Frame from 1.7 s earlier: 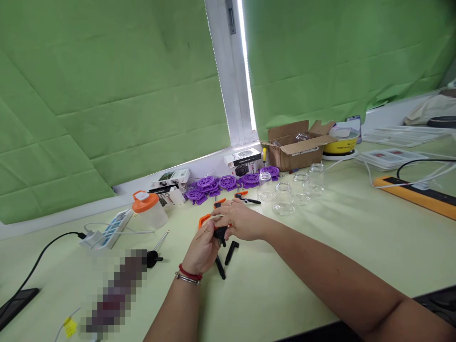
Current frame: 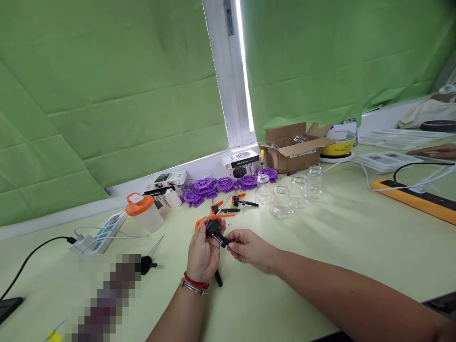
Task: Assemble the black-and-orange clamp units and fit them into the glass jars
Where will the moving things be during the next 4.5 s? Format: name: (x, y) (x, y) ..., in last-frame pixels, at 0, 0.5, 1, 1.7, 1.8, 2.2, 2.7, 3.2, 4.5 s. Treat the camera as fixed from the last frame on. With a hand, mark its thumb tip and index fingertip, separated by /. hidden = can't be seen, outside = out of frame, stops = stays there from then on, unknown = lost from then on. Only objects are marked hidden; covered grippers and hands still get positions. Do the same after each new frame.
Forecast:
black round clamp head with orange lever and metal rod: (212, 228) (209, 229) (210, 222) (219, 224) (220, 225) (223, 223) (225, 223) (218, 224) (228, 232)
black plastic tube handle: (223, 240) (220, 243) (225, 243) (233, 240) (234, 241) (237, 243) (239, 243) (234, 240) (241, 246)
left hand: (204, 222)/(212, 218) (198, 225)/(206, 215) (210, 229)/(207, 218) (244, 245)/(218, 214) (249, 252)/(219, 214) (254, 257)/(220, 211) (250, 255)/(222, 211) (244, 247)/(215, 211) (250, 252)/(226, 213)
right hand: (228, 248)/(225, 246) (222, 247)/(222, 250) (225, 239)/(227, 250) (231, 233)/(233, 242) (231, 233)/(233, 241) (231, 233)/(227, 239) (233, 239)/(234, 240) (231, 231)/(229, 239) (229, 243)/(236, 247)

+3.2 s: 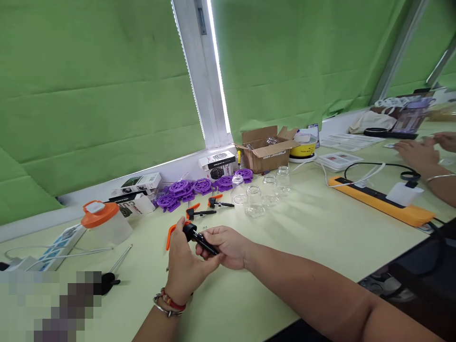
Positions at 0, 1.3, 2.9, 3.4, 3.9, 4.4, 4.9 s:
black round clamp head with orange lever and metal rod: (189, 231) (199, 238) hidden (188, 246) (190, 248) stops
black plastic tube handle: (207, 245) (213, 252) hidden (196, 259) (198, 261) stops
left hand: (216, 252)/(186, 217) (222, 256)/(197, 218) unknown
right hand: (200, 237)/(200, 245) (200, 249)/(207, 253) (199, 249)/(199, 248) (203, 250)/(201, 252) (206, 251)/(204, 254) (207, 250)/(205, 256) (207, 251)/(200, 255)

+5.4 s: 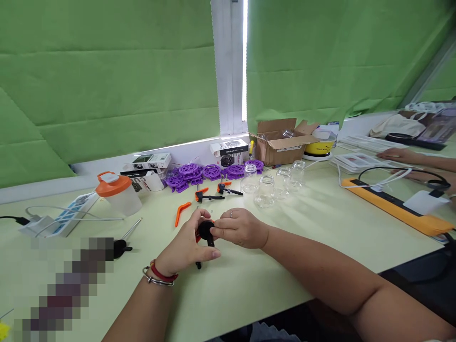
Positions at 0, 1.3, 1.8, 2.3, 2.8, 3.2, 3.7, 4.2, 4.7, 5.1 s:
black round clamp head with orange lever and metal rod: (206, 229) (207, 231) (206, 231) (207, 231) (207, 231) (207, 231) (206, 229) (200, 220) (207, 220) (209, 220)
black plastic tube handle: (211, 242) (212, 243) (212, 243) (213, 243) (213, 244) (212, 242) (213, 238) (210, 233) (216, 229) (218, 229)
left hand: (220, 253)/(212, 219) (221, 254)/(214, 224) (223, 255)/(214, 225) (223, 257)/(214, 226) (222, 256)/(216, 226) (221, 252)/(215, 225) (223, 248)/(214, 223) (221, 239)/(205, 213) (221, 232)/(208, 205) (219, 228)/(206, 206)
right hand: (217, 234)/(213, 233) (211, 243)/(218, 238) (211, 244)/(215, 238) (211, 244)/(216, 239) (211, 242)/(220, 238) (209, 241)/(217, 238) (212, 238)/(217, 236) (217, 221)/(215, 222) (211, 218)/(214, 223) (211, 217)/(215, 224)

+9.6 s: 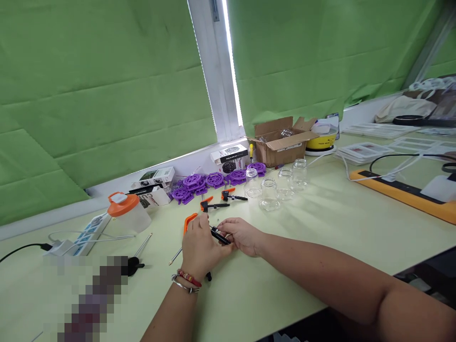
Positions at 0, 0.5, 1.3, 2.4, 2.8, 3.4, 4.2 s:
black round clamp head with orange lever and metal rod: (210, 229) (210, 229) (211, 229) (209, 228) (205, 218) (180, 210) (182, 217)
black plastic tube handle: (221, 237) (221, 238) (222, 239) (219, 239) (215, 231) (194, 209) (196, 214)
left hand: (230, 242)/(211, 217) (231, 242)/(211, 218) (232, 242)/(213, 218) (230, 245)/(211, 217) (226, 244)/(203, 207) (187, 231)/(189, 226) (173, 235)/(173, 237)
right hand: (218, 231)/(219, 230) (219, 231)/(221, 232) (220, 233)/(222, 229) (219, 240)/(221, 236) (217, 238)/(220, 239) (199, 210)/(197, 211) (203, 218)/(199, 216)

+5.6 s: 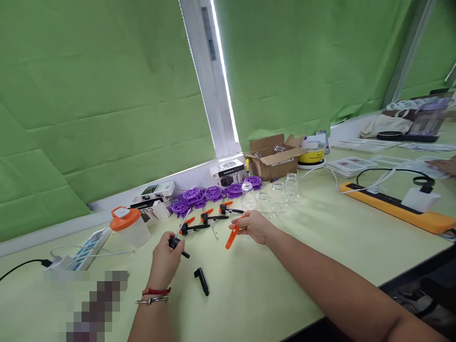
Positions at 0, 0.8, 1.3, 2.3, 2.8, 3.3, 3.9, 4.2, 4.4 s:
orange angled lever: (234, 234) (239, 223) (223, 230) (185, 228) (183, 229) (183, 229) (211, 236) (214, 241) (214, 242)
black round clamp head with metal rod: (175, 243) (207, 246) (207, 242) (181, 239) (179, 241) (182, 240) (208, 246) (212, 250) (215, 250)
left hand: (184, 239)/(180, 239) (218, 242)/(216, 244) (221, 244)/(213, 235) (178, 231)/(182, 229) (175, 232)/(179, 230) (175, 231)/(181, 225) (203, 235)/(212, 227) (208, 237)/(219, 234) (210, 238)/(220, 239)
right hand: (235, 225)/(240, 219) (236, 223)/(230, 215) (228, 236)/(228, 228) (225, 241)/(220, 234) (218, 239)/(221, 240) (216, 235)/(220, 236) (215, 226)/(213, 227) (212, 228)/(213, 227) (213, 230)/(213, 234)

